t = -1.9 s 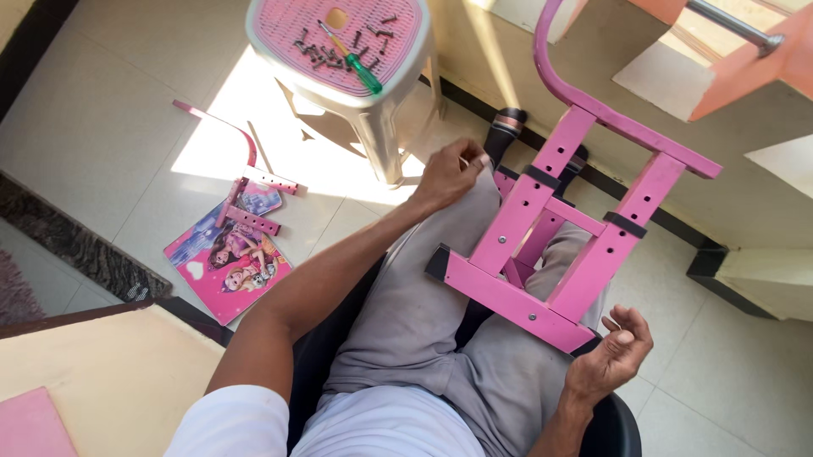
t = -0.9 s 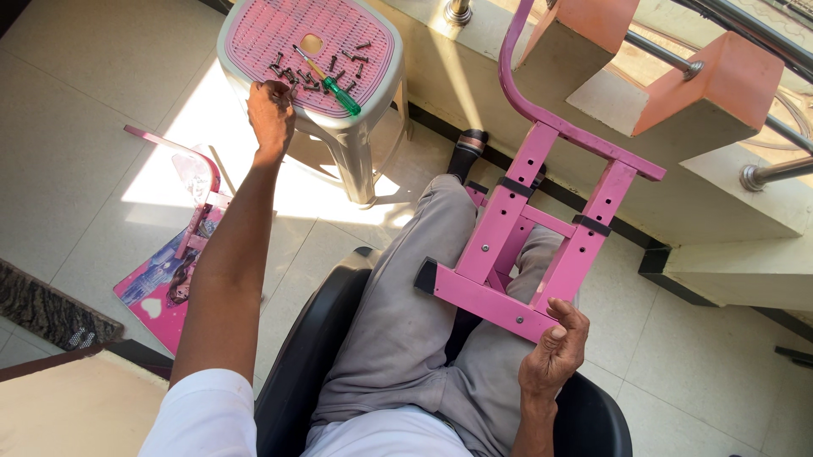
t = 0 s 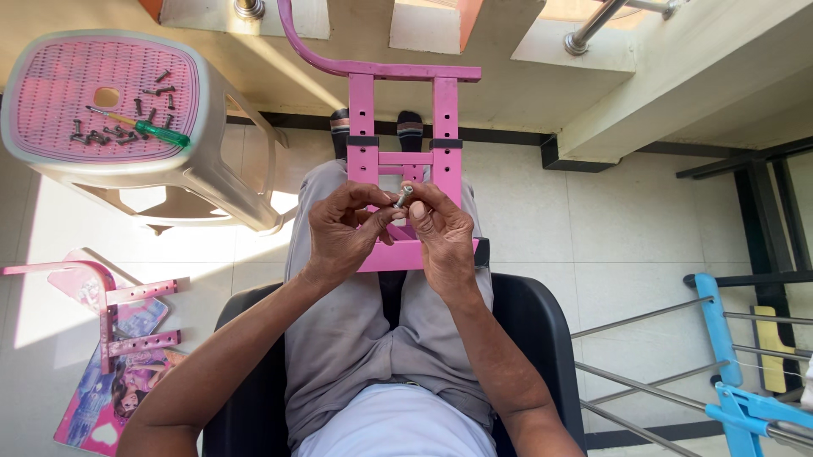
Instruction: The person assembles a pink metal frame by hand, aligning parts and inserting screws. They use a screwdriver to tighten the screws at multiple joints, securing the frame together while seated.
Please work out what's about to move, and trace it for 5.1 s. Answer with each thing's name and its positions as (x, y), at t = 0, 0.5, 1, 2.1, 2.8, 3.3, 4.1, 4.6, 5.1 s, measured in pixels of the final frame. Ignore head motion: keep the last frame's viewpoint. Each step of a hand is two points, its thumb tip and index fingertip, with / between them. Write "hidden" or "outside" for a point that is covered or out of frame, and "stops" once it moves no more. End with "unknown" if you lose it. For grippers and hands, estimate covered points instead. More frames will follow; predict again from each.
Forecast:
small metal bolt: (403, 197) (412, 195) (420, 228) (419, 234) (418, 234) (420, 233) (420, 235) (420, 235) (469, 187)
left hand: (394, 211)/(387, 198) (413, 205)/(415, 187) (410, 229)/(417, 218) (411, 237)/(420, 225) (410, 236)/(416, 224) (413, 231)/(422, 226) (410, 230)/(420, 225) (413, 233)/(420, 227) (417, 197)/(421, 194)
right hand: (415, 209)/(408, 187) (412, 200)/(412, 190) (418, 236)/(422, 223) (425, 234)/(416, 226) (422, 237)/(421, 231) (420, 243)/(420, 242) (425, 241)/(424, 231) (424, 240)/(424, 232) (472, 184)/(475, 175)

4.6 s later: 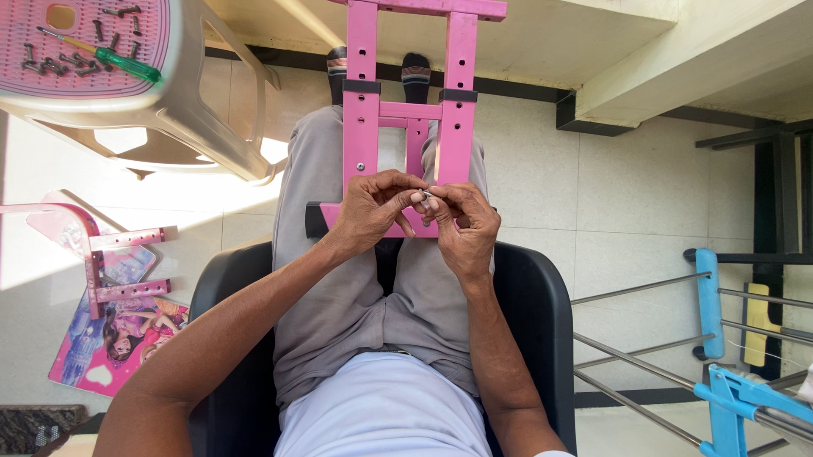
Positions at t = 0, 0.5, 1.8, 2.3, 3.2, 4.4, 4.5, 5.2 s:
small metal bolt: (426, 196) (483, 143) (450, 120) stops
left hand: (417, 193)/(425, 186) (423, 152)/(428, 149) (423, 123)/(432, 126) stops
right hand: (430, 201)/(430, 192) (487, 141)/(491, 130) (450, 127)/(450, 119) stops

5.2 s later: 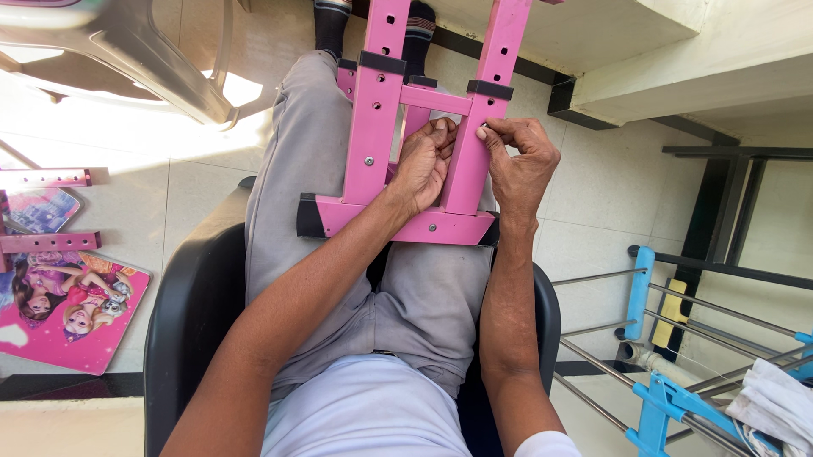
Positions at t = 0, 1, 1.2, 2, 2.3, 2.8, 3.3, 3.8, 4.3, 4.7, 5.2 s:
left hand: (443, 121)/(452, 127) (466, 118)/(473, 121) (467, 120)/(470, 122) (455, 116)/(462, 119) (454, 115)/(463, 118) (460, 121)/(466, 124) (466, 122)/(475, 127) stops

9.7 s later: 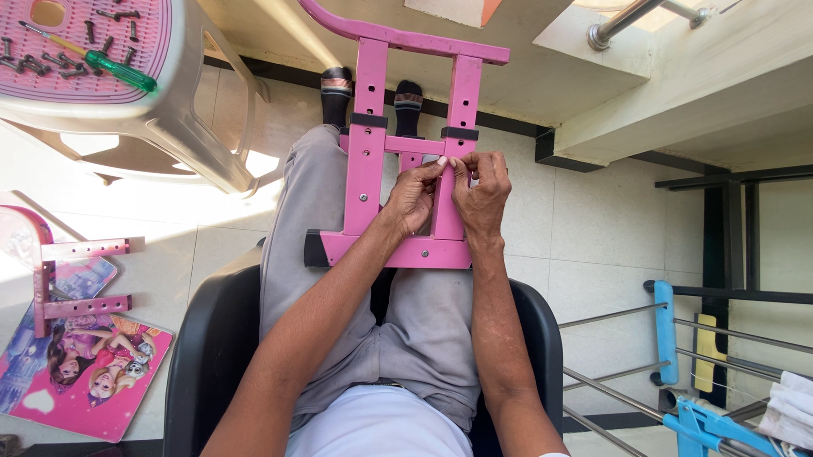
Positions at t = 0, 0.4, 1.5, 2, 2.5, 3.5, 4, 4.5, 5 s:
pink metal frame: (414, 146) (414, 144) (413, 145) (413, 145) (414, 145) (413, 146) (436, 152) (419, 143) (418, 146)
green-handled screwdriver: (91, 57) (91, 57) (91, 57) (91, 57) (91, 57) (91, 57) (91, 57) (97, 70) (115, 8)
right hand: (452, 158)/(462, 161) (456, 162)/(460, 159) (455, 161)/(461, 160) (454, 160)/(461, 162) (456, 161)/(461, 161) (455, 159)/(463, 160) (321, 114)/(325, 101) (140, 100)/(141, 70) (137, 17)/outside

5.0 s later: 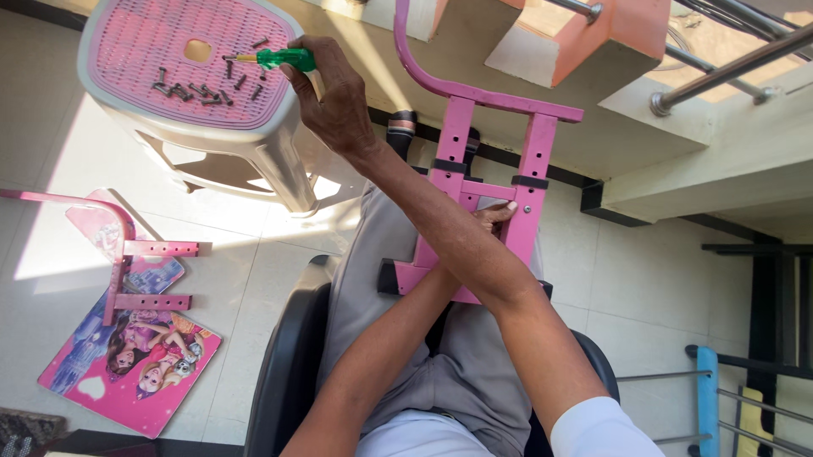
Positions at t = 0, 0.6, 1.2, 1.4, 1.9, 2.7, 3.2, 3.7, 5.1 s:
green-handled screwdriver: (269, 58) (623, 222) (608, 231) (617, 228) (611, 214) (647, 236) (632, 238) (615, 235) (593, 234)
right hand: (282, 66)/(292, 42) (621, 214)/(640, 200) (599, 226)/(618, 212) (612, 224)/(630, 209) (609, 211)/(626, 197) (655, 235)/(670, 219) (629, 236)/(648, 221) (614, 231)/(633, 216) (578, 228)/(607, 212)

